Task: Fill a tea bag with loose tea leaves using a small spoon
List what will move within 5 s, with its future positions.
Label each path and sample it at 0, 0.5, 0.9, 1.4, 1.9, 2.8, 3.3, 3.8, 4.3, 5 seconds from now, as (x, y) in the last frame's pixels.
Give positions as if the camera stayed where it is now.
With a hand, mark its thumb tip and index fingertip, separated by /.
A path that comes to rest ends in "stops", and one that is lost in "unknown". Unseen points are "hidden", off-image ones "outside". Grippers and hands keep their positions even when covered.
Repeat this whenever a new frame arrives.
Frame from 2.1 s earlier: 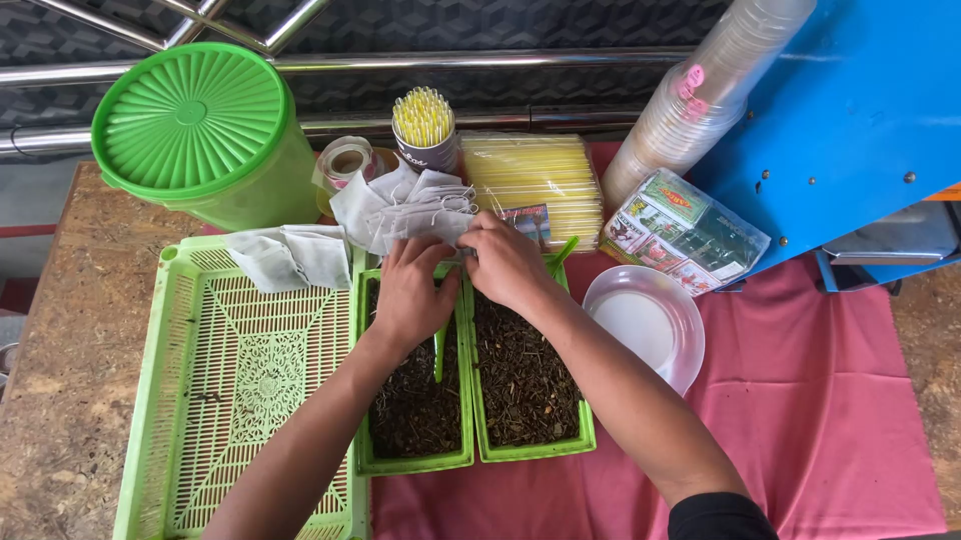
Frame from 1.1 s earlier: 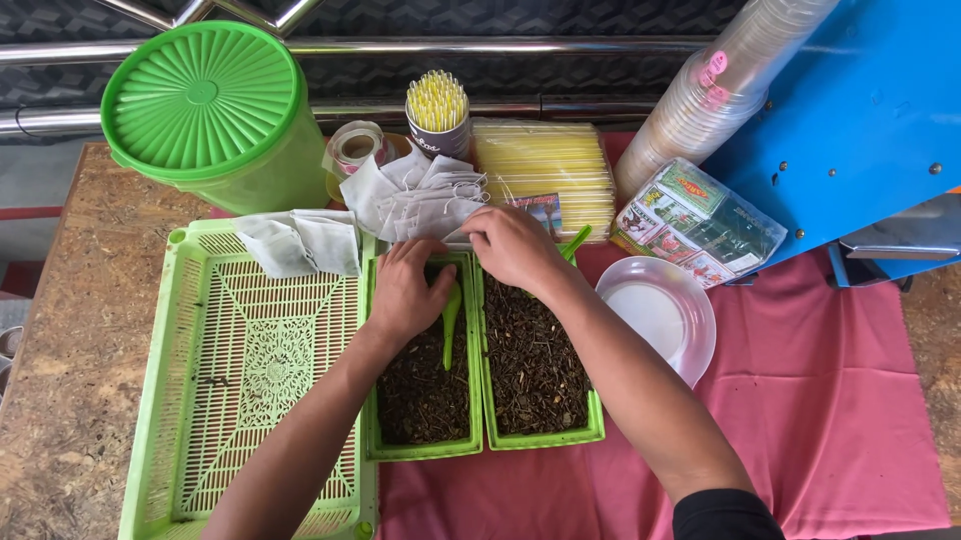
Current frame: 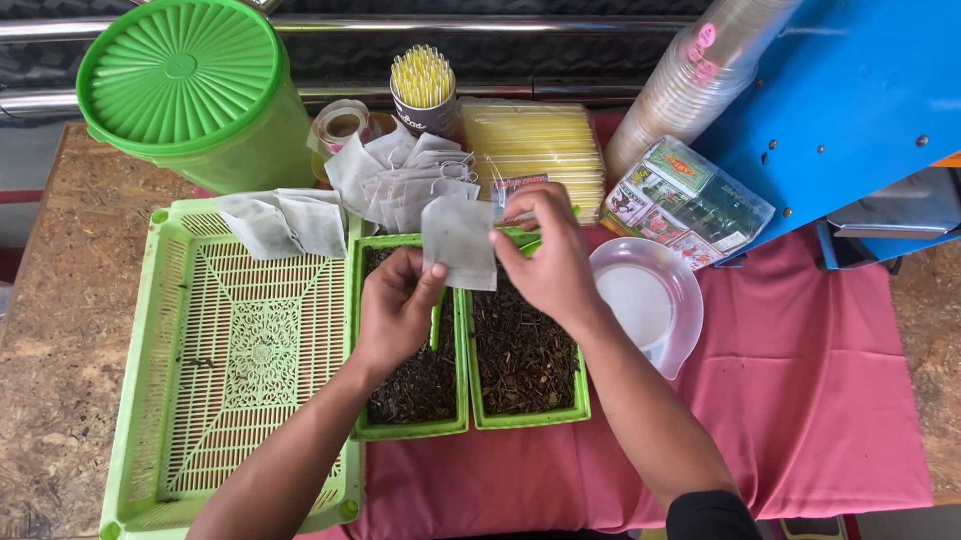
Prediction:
white drawstring tea bag: (459, 243) (445, 261) (454, 251) (472, 287) (473, 292) (472, 306) (475, 287) (482, 292) (483, 296) (490, 287)
left hand: (439, 265)/(439, 286) (435, 254)/(437, 299) (429, 262)/(434, 296) (473, 287)/(469, 295) (465, 290)/(459, 293) (476, 293)/(461, 302) (463, 283)/(455, 288) (473, 294)/(463, 301) (474, 294)/(471, 303) (469, 289)/(465, 291)
right hand: (497, 232)/(508, 216) (473, 273)/(468, 260) (477, 271)/(470, 261) (490, 286)/(490, 268) (486, 291)/(473, 270) (480, 305)/(481, 296) (485, 309)/(491, 301) (485, 296)/(482, 288) (488, 302)/(499, 303) (481, 294)/(470, 287)

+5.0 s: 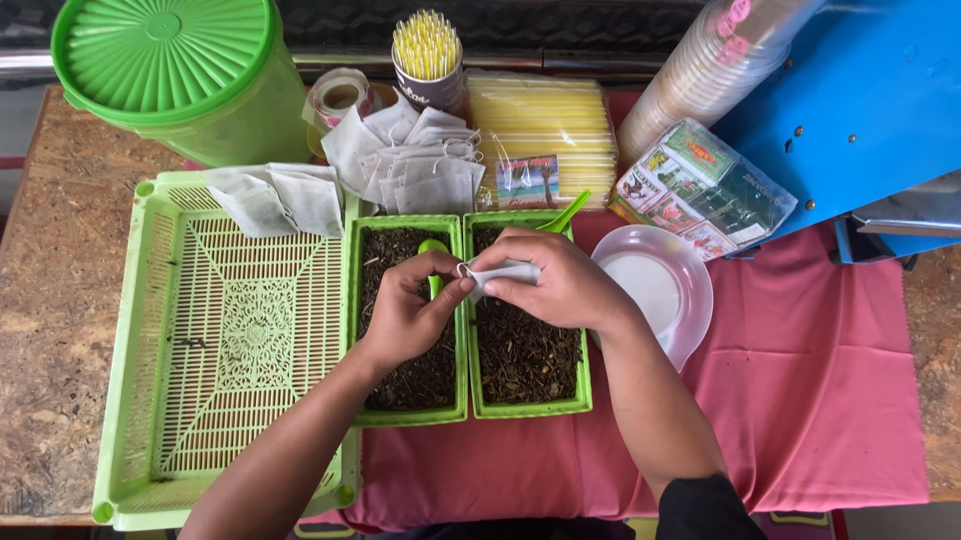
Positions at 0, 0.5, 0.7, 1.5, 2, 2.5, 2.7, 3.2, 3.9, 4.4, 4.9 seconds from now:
white drawstring tea bag: (495, 278) (490, 298) (483, 301) (472, 274) (465, 287) (471, 310) (465, 312) (455, 300) (464, 300) (466, 299) (459, 293)
small green plastic spoon: (556, 224) (556, 224) (556, 224) (556, 224) (556, 224) (556, 224) (556, 224) (556, 224) (556, 224) (552, 230) (529, 244)
left hand: (472, 278)/(468, 279) (473, 281)/(470, 287) (463, 277)/(463, 279) (483, 313)/(446, 227) (476, 323)/(481, 274) (484, 339)/(488, 287) (488, 334)/(489, 285) (476, 326)/(478, 269) (489, 316)/(467, 279) (497, 319)/(459, 276) (482, 303)/(449, 270)
right hand: (486, 284)/(474, 275) (487, 299)/(485, 297) (494, 316)/(486, 306) (489, 302)/(476, 281) (501, 312)/(485, 288) (493, 355)/(473, 324) (485, 357)/(458, 316) (473, 339)/(441, 298) (557, 236)/(551, 220) (567, 222)/(574, 181) (527, 245)/(525, 230)

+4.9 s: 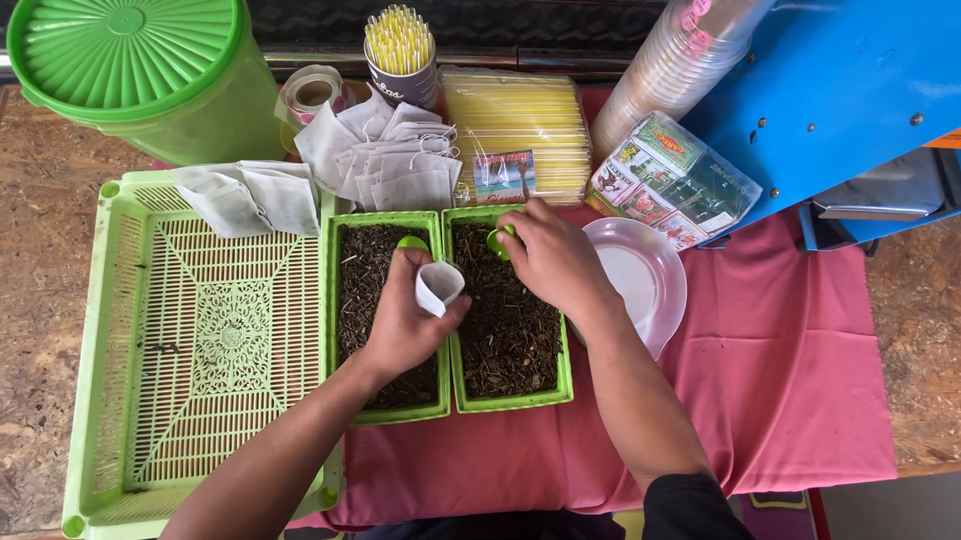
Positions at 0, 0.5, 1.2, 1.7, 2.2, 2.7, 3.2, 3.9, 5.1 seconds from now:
white drawstring tea bag: (438, 288) (395, 260) (405, 264) (409, 274) (425, 280) (430, 280) (432, 281) (431, 283) (437, 290)
small green plastic spoon: (506, 235) (494, 287) (487, 289) (502, 251) (509, 236) (517, 223) (509, 230) (518, 245) (511, 240)
left hand: (461, 297)/(428, 265) (426, 265)/(393, 249) (432, 269)/(410, 254) (439, 274)/(427, 262) (454, 284)/(444, 275) (454, 286)/(457, 273) stops
right hand: (505, 238)/(502, 223) (498, 280)/(490, 288) (483, 275)/(482, 288) (500, 245)/(499, 241) (508, 229)/(505, 224) (519, 211)/(513, 208) (518, 239)/(500, 221) (530, 245)/(514, 231) (510, 248)/(503, 232)

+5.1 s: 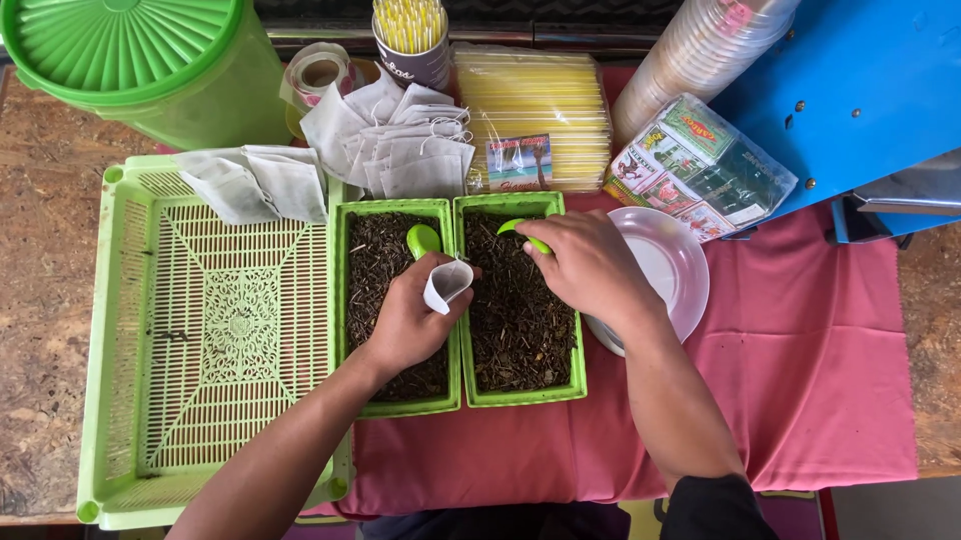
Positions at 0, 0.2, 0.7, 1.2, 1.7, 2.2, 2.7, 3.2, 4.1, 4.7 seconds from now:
small green plastic spoon: (526, 234) (527, 234) (532, 235) (531, 239) (531, 238) (533, 235) (546, 223) (559, 216) (520, 240) (531, 237)
right hand: (524, 243)/(517, 225) (530, 238)/(521, 225) (534, 240)/(527, 233) (529, 235)/(526, 235) (529, 235)/(524, 243) (532, 232)/(526, 240) (552, 215)/(545, 220) (565, 203)/(555, 203) (527, 233)/(517, 221) (532, 235)/(526, 229)

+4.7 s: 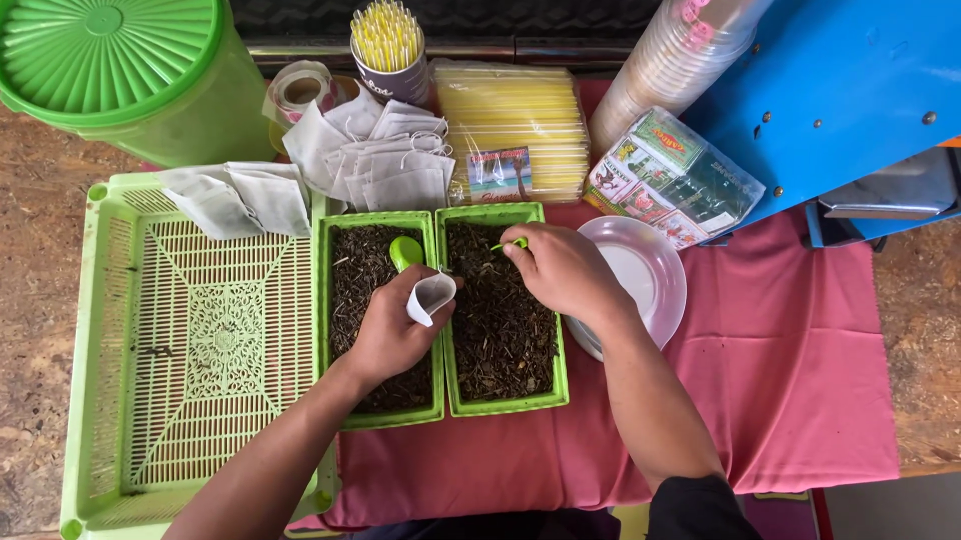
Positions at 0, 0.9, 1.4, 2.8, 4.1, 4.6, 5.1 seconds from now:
white drawstring tea bag: (429, 297) (432, 299) (432, 299) (417, 268) stops
small green plastic spoon: (510, 246) (514, 248) (543, 223) (536, 232) (507, 239) (517, 242) (509, 244)
left hand: (451, 299)/(450, 286) (453, 304)/(451, 288) (451, 304)/(451, 289) (445, 278)/(426, 245) (447, 282)/(421, 258) stops
right hand: (511, 244)/(506, 239) (516, 243)/(513, 251) (552, 208)/(541, 217) (555, 207)/(539, 214) (516, 234)/(502, 226) (526, 236)/(515, 228) (515, 236)/(507, 229)

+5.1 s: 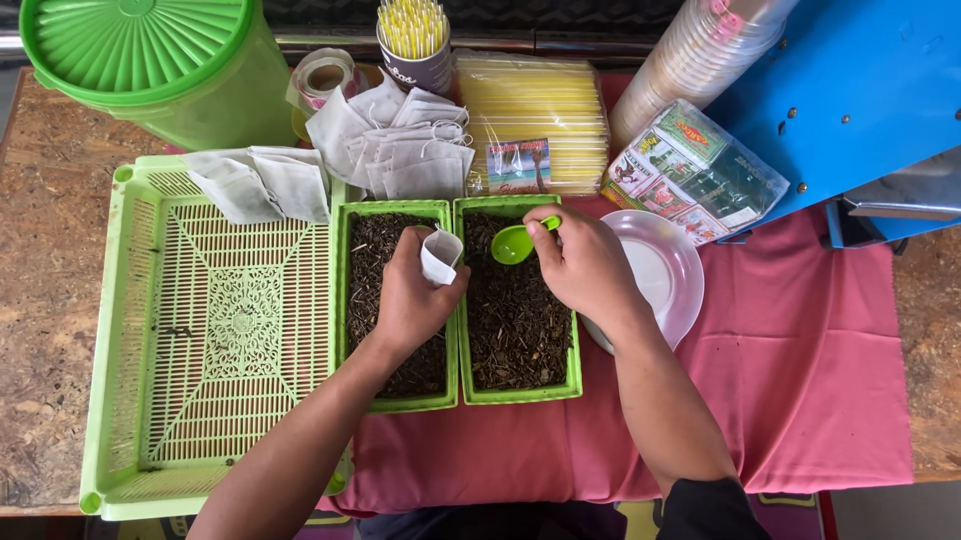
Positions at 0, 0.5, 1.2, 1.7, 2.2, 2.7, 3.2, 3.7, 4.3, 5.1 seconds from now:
small green plastic spoon: (529, 234) (515, 236) (528, 221) (527, 236) (531, 238) (528, 235) (557, 223) (564, 217) (566, 215) (558, 219)
right hand: (535, 226)/(527, 218) (518, 229)/(507, 219) (537, 232)/(519, 207) (530, 240)/(522, 234) (532, 239)/(525, 239) (527, 236)/(520, 241) (569, 208)/(554, 216) (582, 197)/(566, 206) (588, 192)/(570, 198) (580, 193)/(565, 199)

